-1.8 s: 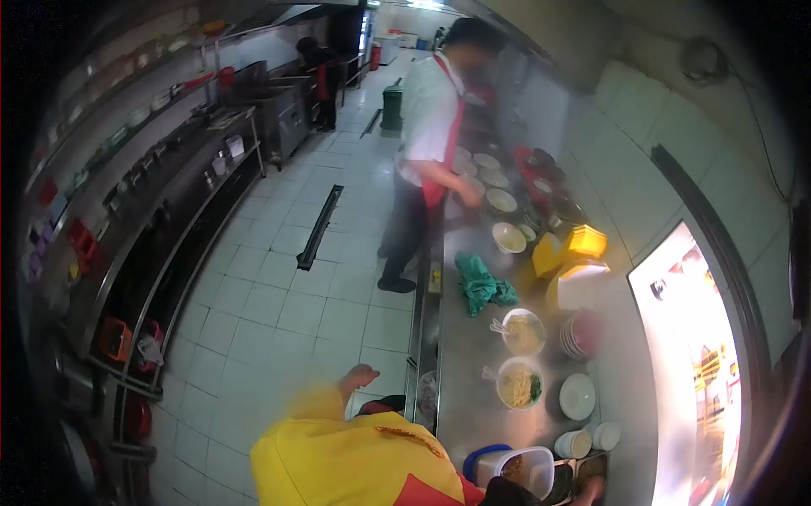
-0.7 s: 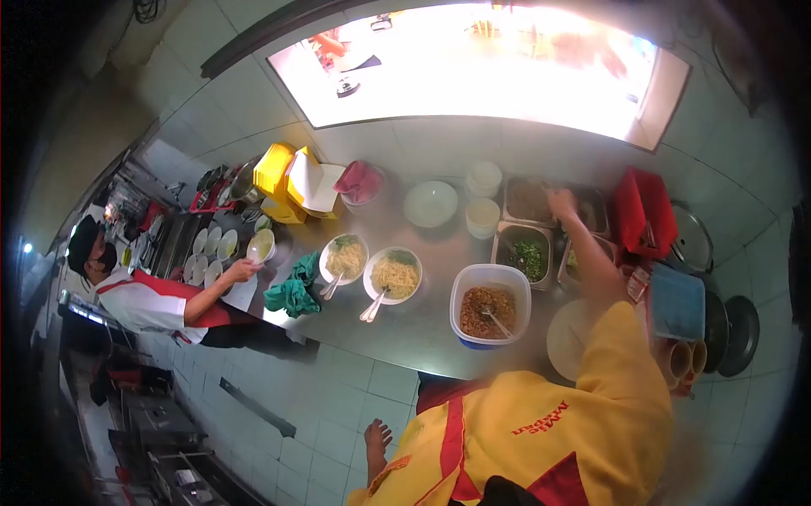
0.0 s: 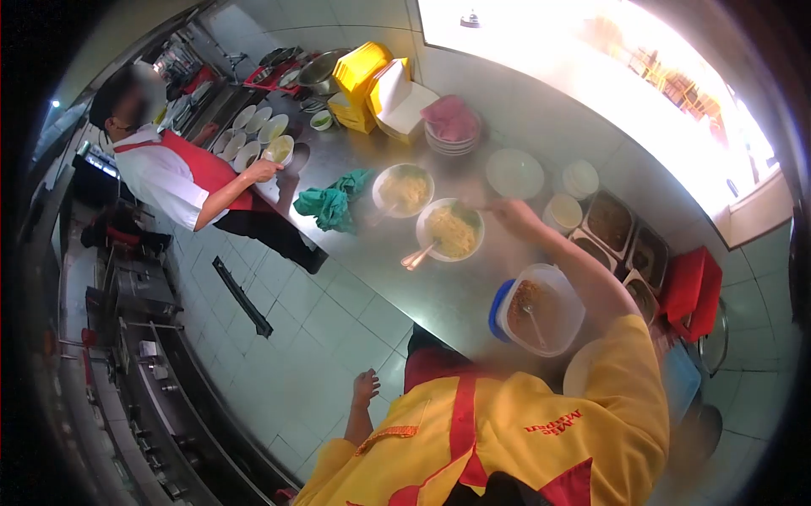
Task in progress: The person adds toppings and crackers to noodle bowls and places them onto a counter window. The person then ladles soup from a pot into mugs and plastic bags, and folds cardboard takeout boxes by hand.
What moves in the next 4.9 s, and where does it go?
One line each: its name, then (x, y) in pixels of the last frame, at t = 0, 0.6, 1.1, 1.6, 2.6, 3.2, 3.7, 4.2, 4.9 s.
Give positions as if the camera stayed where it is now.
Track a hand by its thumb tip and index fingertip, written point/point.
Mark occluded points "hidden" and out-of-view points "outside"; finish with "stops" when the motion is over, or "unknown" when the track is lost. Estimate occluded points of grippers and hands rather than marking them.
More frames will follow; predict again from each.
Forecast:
metal meat-topping spoon: (469, 206) (545, 182) (586, 206) (613, 224) (465, 209) (628, 222) (621, 222) (616, 221) (623, 234)
left hand: (372, 371)/(374, 374) (363, 379)/(363, 380) (364, 342)/(365, 346) (362, 360)/(363, 361) (363, 371)/(364, 375) (368, 355)/(369, 358) (370, 364)/(367, 363) (364, 353)/(364, 355) (365, 358)/(366, 362)
right hand: (499, 212)/(488, 206) (570, 204)/(557, 195) (623, 229)/(623, 229) (614, 225)/(612, 229) (491, 217)/(476, 211) (631, 231)/(628, 229) (612, 227)/(612, 228) (622, 229)/(618, 235) (628, 232)/(621, 237)

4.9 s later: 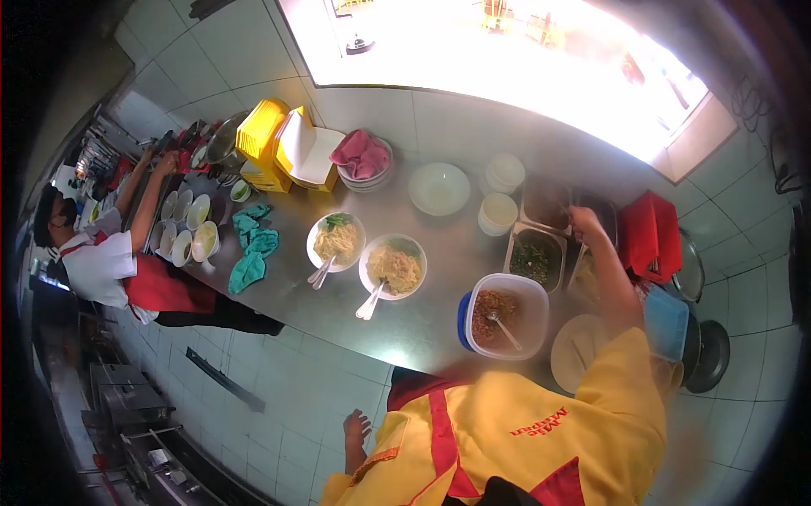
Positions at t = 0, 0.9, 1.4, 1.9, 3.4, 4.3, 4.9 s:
metal meat-topping spoon: (564, 211) (341, 221) (371, 176) hidden (389, 204) (545, 170) hidden
left hand: (358, 410)/(361, 412) (352, 425)/(358, 426) (348, 411)/(354, 411) (353, 401)/(356, 401) (339, 390)/(344, 393) (354, 388)/(356, 387) (355, 394)/(358, 394)
right hand: (568, 207)/(563, 214) (364, 224)/(355, 220) (403, 191)/(388, 184) (571, 208)/(570, 207) (412, 210)/(404, 211) (543, 183)/(541, 176) (518, 249)/(523, 246)

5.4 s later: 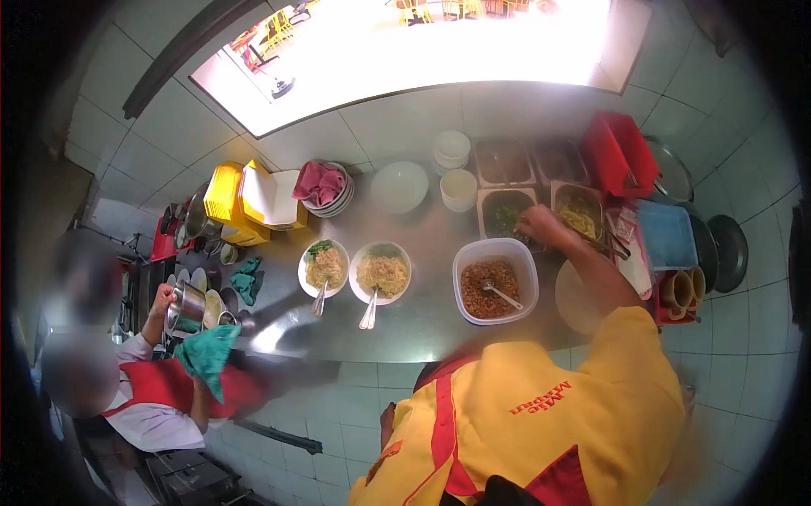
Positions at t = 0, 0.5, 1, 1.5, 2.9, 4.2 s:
metal scallion spoon: (516, 221) (532, 209) (452, 227) (360, 250) hidden (519, 212)
left hand: (392, 402)/(394, 402) (389, 399)/(392, 398) (389, 400)/(393, 400) (395, 418)/(400, 417) (389, 409)/(395, 411) (398, 417)/(401, 416)
right hand: (520, 224)/(524, 222) (543, 201)/(539, 205) (455, 210)/(446, 203) (386, 244)/(373, 242) (513, 209)/(511, 208) (526, 211)/(520, 208)

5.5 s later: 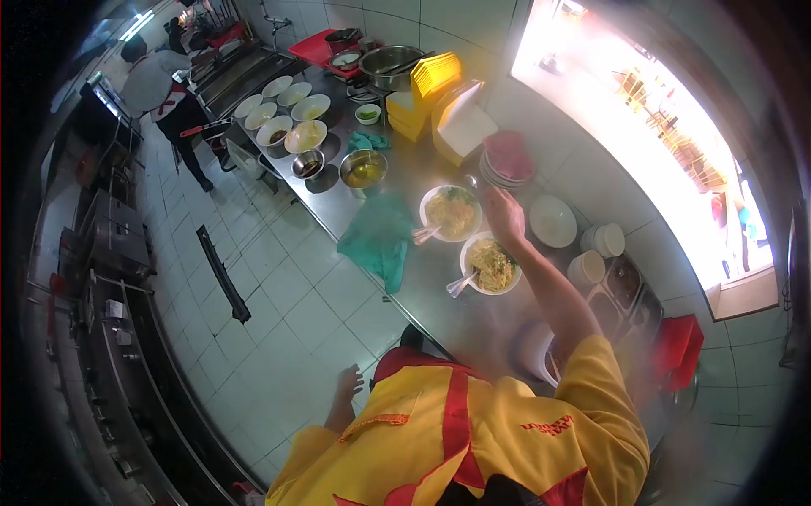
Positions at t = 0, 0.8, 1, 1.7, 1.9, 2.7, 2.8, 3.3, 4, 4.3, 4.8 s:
metal scallion spoon: (475, 186) (586, 232) (622, 301) hidden hidden hidden hidden hidden hidden hidden hidden
metal fried-shallot spoon: (555, 364) (555, 364) (555, 364) (548, 350) (547, 344) (593, 319) (585, 295) (513, 263) (542, 304) (557, 327) (575, 358)
left hand: (357, 366)/(359, 369) (366, 349)/(366, 353) (375, 349)/(373, 352) (401, 345)/(398, 346) (380, 357)/(378, 358) (377, 335)/(374, 338) (368, 321)/(366, 325) (318, 284)/(319, 289) (370, 278)/(368, 284) (367, 290)/(366, 295) (367, 275)/(370, 280)
right hand: (489, 200)/(488, 191) (600, 248)/(595, 245) (629, 310)/(630, 305) (554, 357)/(552, 358) (549, 350)/(547, 353) (593, 339)/(584, 338) (583, 318)/(575, 313) (509, 291)/(518, 274) (552, 359)/(556, 362) (544, 352)/(543, 355) (578, 375)/(571, 370)

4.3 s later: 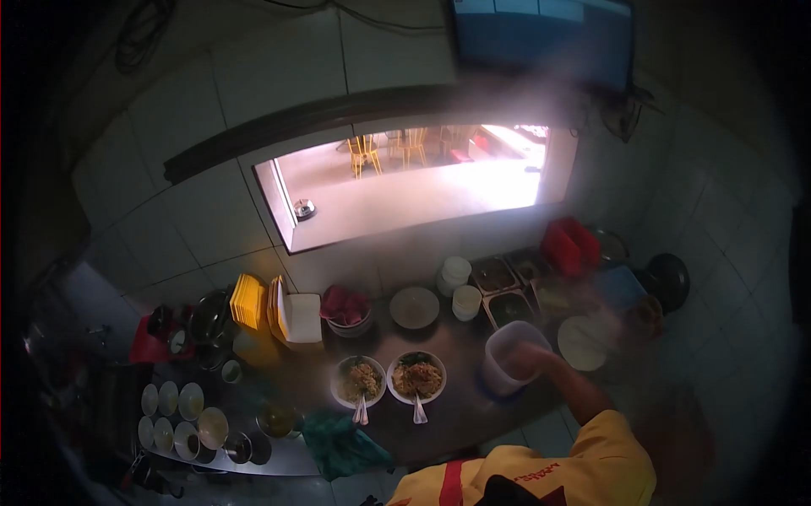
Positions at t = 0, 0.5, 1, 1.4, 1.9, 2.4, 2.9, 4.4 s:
metal fried-shallot spoon: (494, 355) (526, 349) (417, 353) (368, 369) (516, 330) hidden hidden hidden
left hand: (375, 479)/(379, 482) (362, 472)/(367, 472) (361, 485)/(366, 488) outside (367, 485)/(370, 488) (379, 481)/(384, 482) (388, 502)/(394, 503) (330, 497)/(330, 500)
right hand: (510, 369)/(512, 369) (541, 351)/(534, 355) (434, 358)/(427, 358) (382, 380)/(368, 368) (532, 342)/(529, 336) (432, 435)/(429, 432) (420, 476)/(419, 473) (338, 500)/(336, 493)

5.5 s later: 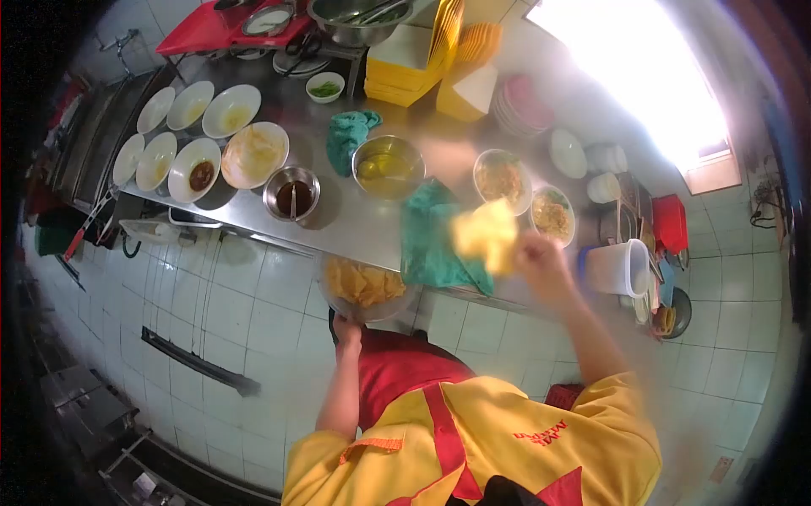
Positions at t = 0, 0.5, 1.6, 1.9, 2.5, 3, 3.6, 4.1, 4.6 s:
white bowl of noodles: (553, 215) (553, 215) (553, 215) (553, 215) (553, 215) (603, 213) (667, 104) (676, 115) (676, 115)
yellow fried wonton cracker: (488, 235) (511, 184) stops
yellow fried wonton cracker: hidden hidden (383, 300) (572, 216) (546, 213) (597, 205) (665, 96) (683, 111) hidden
left hand: (350, 309)/(348, 305) (351, 308)/(352, 309) (344, 289)/(350, 299) (358, 261)/(361, 264) (354, 342)/(355, 347) (386, 308)/(383, 313) (390, 324)/(388, 327) (389, 339)/(389, 342) (398, 348)/(392, 348)
right hand: (514, 256)/(517, 258) (515, 197)/(523, 198) (410, 292)/(415, 284) (593, 224)/(597, 228) (580, 228)/(583, 227) (611, 233)/(605, 225) (661, 97)/(653, 95) (637, 100)/(628, 98) (531, 199)/(519, 196)

